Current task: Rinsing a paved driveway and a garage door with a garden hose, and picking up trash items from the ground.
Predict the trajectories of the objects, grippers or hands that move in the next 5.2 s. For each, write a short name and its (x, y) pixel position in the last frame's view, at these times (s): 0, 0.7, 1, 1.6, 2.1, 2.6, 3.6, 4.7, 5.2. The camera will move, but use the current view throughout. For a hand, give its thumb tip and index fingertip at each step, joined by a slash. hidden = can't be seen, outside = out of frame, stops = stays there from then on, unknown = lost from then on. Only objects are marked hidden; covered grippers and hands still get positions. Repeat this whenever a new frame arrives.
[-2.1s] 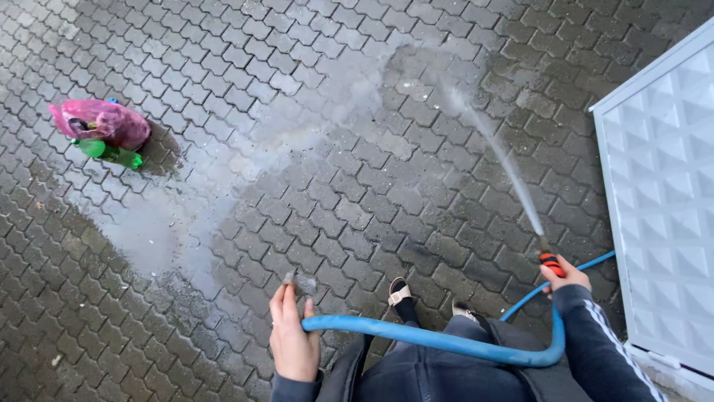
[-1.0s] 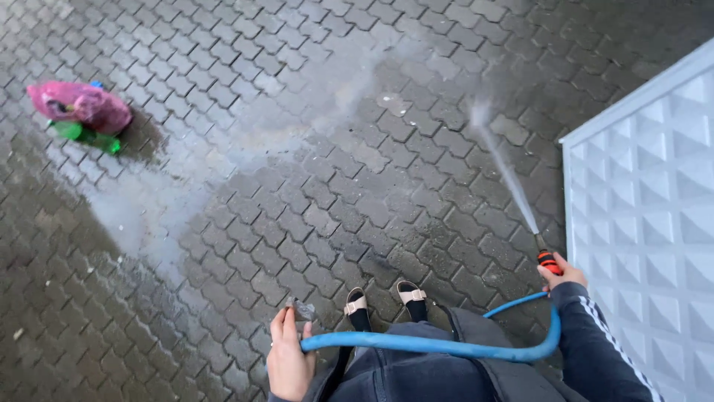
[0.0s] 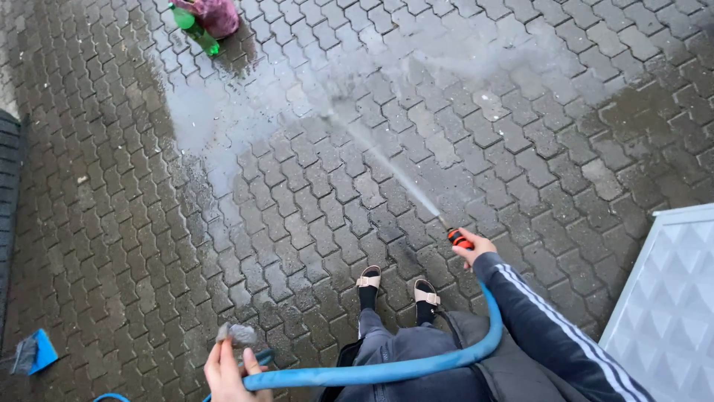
blue garden hose with orange nozzle: (441, 363) (433, 347) (429, 352) (408, 365) (329, 375) (272, 378) (163, 262) (126, 250) (102, 264)
crumpled clear plastic piece: (238, 334) (226, 334) (219, 346) (192, 382) outside outside outside outside outside
left hand: (248, 352)/(228, 336) (237, 353)/(215, 336) (233, 364)/(209, 347) (206, 401)/(180, 388) outside outside outside outside outside
right hand: (457, 249)/(463, 228) (469, 225)/(485, 212) (446, 223)/(455, 206) (394, 237)/(393, 216) (324, 269)/(325, 250) (260, 270)/(266, 251) (236, 174)/(241, 158) (224, 172)/(233, 156) (194, 196)/(204, 181)

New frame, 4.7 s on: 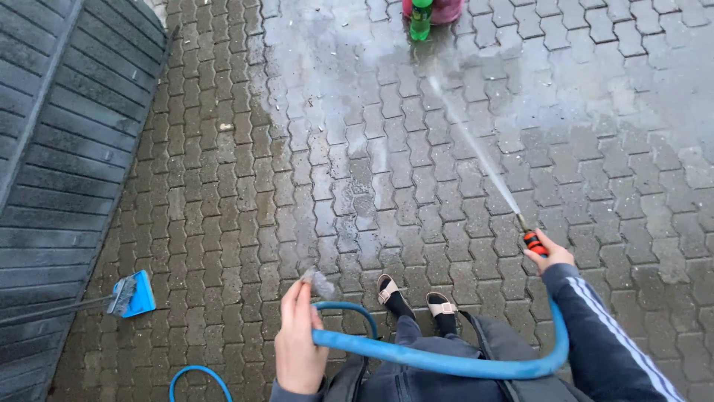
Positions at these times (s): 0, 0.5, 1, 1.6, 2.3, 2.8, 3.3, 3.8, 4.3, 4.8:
blue garden hose with orange nozzle: (491, 370) (430, 359) (422, 379) (382, 386) (242, 374) (210, 337) (110, 271) (130, 228) (154, 218) (206, 191)
crumpled clear plastic piece: (319, 283) (238, 317) (218, 366) outside (3, 394) outside outside outside outside (36, 142)
left hand: (313, 313)/(306, 284) (236, 348)/(227, 319) (214, 390)/(201, 379) outside outside unknown
right hand: (524, 250)/(535, 230) (453, 250)/(461, 232) (420, 277)/(428, 259) (390, 278)/(400, 262) (290, 253)/(306, 237) (219, 243)/(234, 230) (196, 189)/(216, 178) (241, 193)/(254, 186) (285, 178)/(300, 159) (313, 142)/(325, 122)

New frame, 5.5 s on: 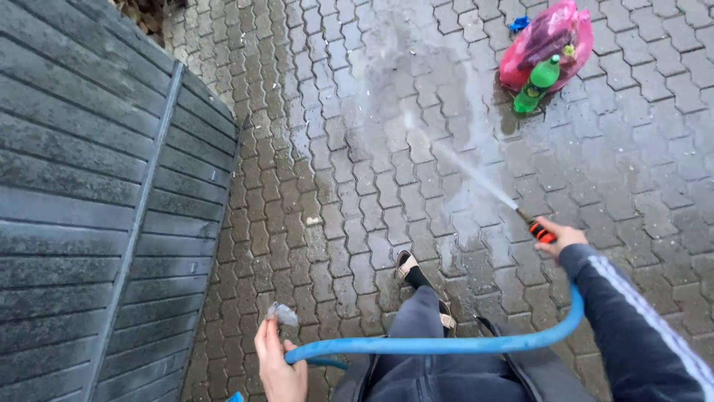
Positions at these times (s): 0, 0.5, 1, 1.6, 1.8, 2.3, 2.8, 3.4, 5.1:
blue garden hose with orange nozzle: (491, 345) (433, 308) (421, 232) (511, 261) (542, 260) (511, 242) (552, 155) hidden hidden
crumpled clear plastic piece: (282, 315) (228, 282) (206, 180) (320, 207) (344, 220) (502, 49) (571, 60) (567, 33) hidden
pink plastic trash bag: (547, 47) (547, 47) (547, 47) (547, 47) (547, 47) (547, 47) (547, 47) (547, 47) (707, 38)
left hand: (287, 344)/(272, 317) (237, 310)/(218, 289) (219, 203)/(193, 183) (333, 226)/(312, 210) (364, 243)/(338, 224) (508, 66)/(490, 47) (568, 67)/(566, 61) (573, 50)/(569, 37) outside
right hand: (535, 244)/(538, 218) (463, 220)/(466, 199) (475, 184)/(484, 164) (550, 171)/(555, 146) (561, 164)/(561, 137) (548, 161)/(543, 136) (552, 158)/(544, 145) (554, 205)/(539, 191) unknown

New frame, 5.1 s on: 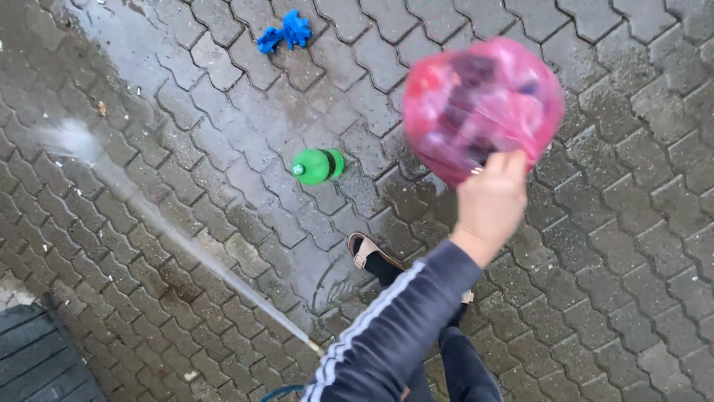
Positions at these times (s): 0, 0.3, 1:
pink plastic trash bag: (483, 109) (545, 222) (544, 237)
left hand: (514, 178)/(521, 162) (591, 261)/(593, 261) (405, 188)/(364, 150)

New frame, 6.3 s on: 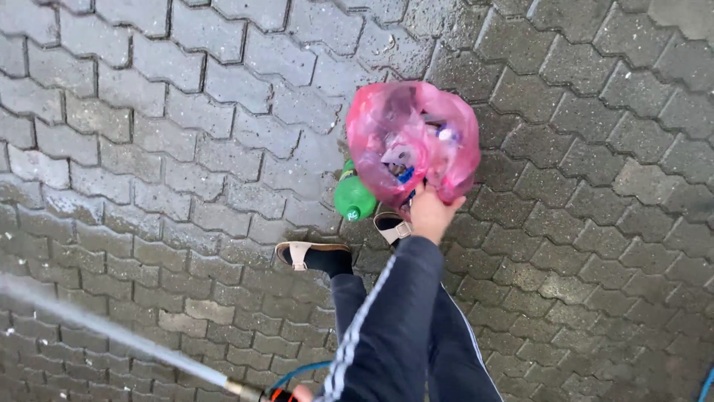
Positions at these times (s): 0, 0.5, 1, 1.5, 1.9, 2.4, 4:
blue rubber gloves: (406, 179) (419, 191) stops
left hand: (461, 201)/(434, 184) outside/(273, 372) outside outside outside outside outside

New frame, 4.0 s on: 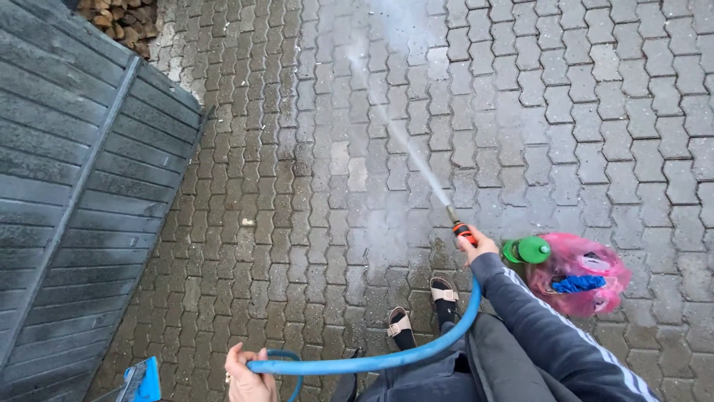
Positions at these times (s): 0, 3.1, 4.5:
blue garden hose with orange nozzle: (407, 356) (72, 319) (129, 286)
left hand: (263, 352)/(237, 345) outside (8, 254)/outside
right hand: (458, 239)/(469, 225) (189, 241)/(203, 234) (236, 224)/(252, 216)

